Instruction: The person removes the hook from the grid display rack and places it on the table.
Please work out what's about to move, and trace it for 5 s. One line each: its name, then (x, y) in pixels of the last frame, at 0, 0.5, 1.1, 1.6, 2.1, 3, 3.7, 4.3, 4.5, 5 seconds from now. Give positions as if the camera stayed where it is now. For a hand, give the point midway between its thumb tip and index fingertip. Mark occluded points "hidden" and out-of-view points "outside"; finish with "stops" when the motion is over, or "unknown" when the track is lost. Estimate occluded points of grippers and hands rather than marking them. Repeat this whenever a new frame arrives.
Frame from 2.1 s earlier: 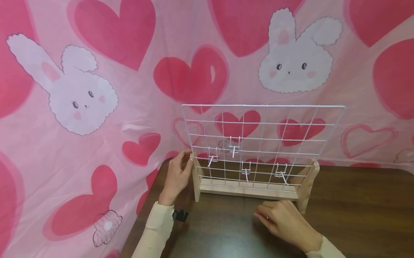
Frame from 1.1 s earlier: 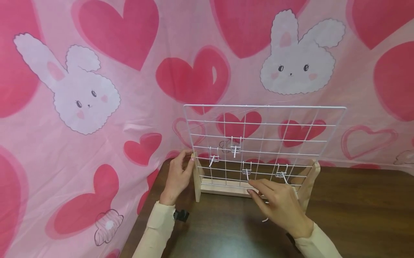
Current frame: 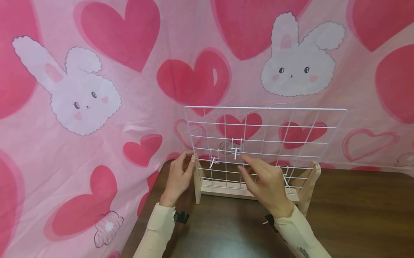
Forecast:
white metal hook: (237, 149) (237, 149) (236, 148) (236, 145) (236, 144) (236, 154) (232, 178) (235, 194) (237, 194) (245, 199)
right hand: (240, 163) (237, 157) (234, 155) (235, 152) (236, 151) (237, 164) (232, 188) (236, 205) (238, 205) (245, 209)

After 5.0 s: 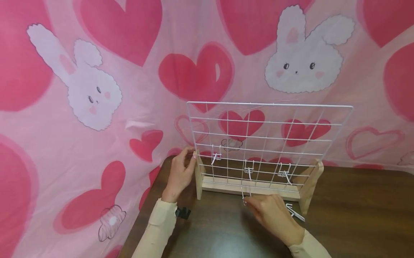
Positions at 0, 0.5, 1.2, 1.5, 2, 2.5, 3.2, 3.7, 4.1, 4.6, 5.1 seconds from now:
white metal hook: (246, 196) (249, 198) (252, 201) (252, 202) (253, 202) (253, 203) (252, 205) (252, 205) hidden hidden hidden
right hand: (247, 206) (252, 210) (254, 213) (256, 214) (255, 212) (255, 217) (255, 219) (252, 219) (241, 215) (232, 201) (223, 192)

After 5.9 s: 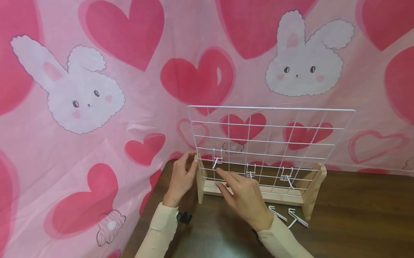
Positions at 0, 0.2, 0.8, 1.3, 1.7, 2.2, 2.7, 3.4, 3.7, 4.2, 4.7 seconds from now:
white metal hook: (217, 160) (217, 160) (217, 160) (217, 158) (218, 158) (219, 156) (216, 155) (216, 162) (216, 167) (217, 177) (222, 190)
right hand: (217, 179) (213, 177) (212, 171) (212, 167) (212, 167) (212, 163) (210, 164) (211, 173) (212, 177) (214, 187) (220, 201)

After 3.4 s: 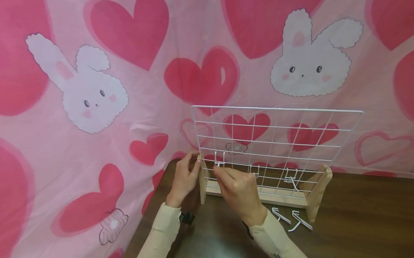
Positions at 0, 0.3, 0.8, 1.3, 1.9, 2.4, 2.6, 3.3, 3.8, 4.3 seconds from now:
white metal hook: (219, 162) (219, 167) (220, 177) (224, 191) (228, 199) (231, 203) (232, 203) (234, 204) stops
right hand: (214, 173) (215, 177) (216, 188) (223, 202) (232, 212) (234, 214) (235, 215) (236, 216) stops

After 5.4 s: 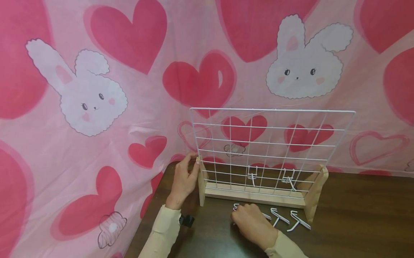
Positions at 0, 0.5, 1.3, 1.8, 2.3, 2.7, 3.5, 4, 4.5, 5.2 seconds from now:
right hand: (240, 223) (240, 225) (239, 217) (255, 201) (275, 187) (283, 183) (294, 185) (295, 185) (294, 183) (295, 176)

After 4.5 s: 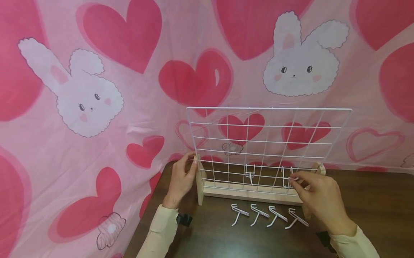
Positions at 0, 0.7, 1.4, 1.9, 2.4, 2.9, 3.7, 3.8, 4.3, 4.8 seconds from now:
white metal hook: (288, 178) (289, 173) (289, 174) (286, 176) (280, 178) (264, 185) (235, 195) (234, 195) (227, 201) (223, 202)
right hand: (292, 181) (293, 174) (296, 179) (292, 182) (285, 184) (269, 192) (239, 202) (238, 203) (230, 205) (226, 209)

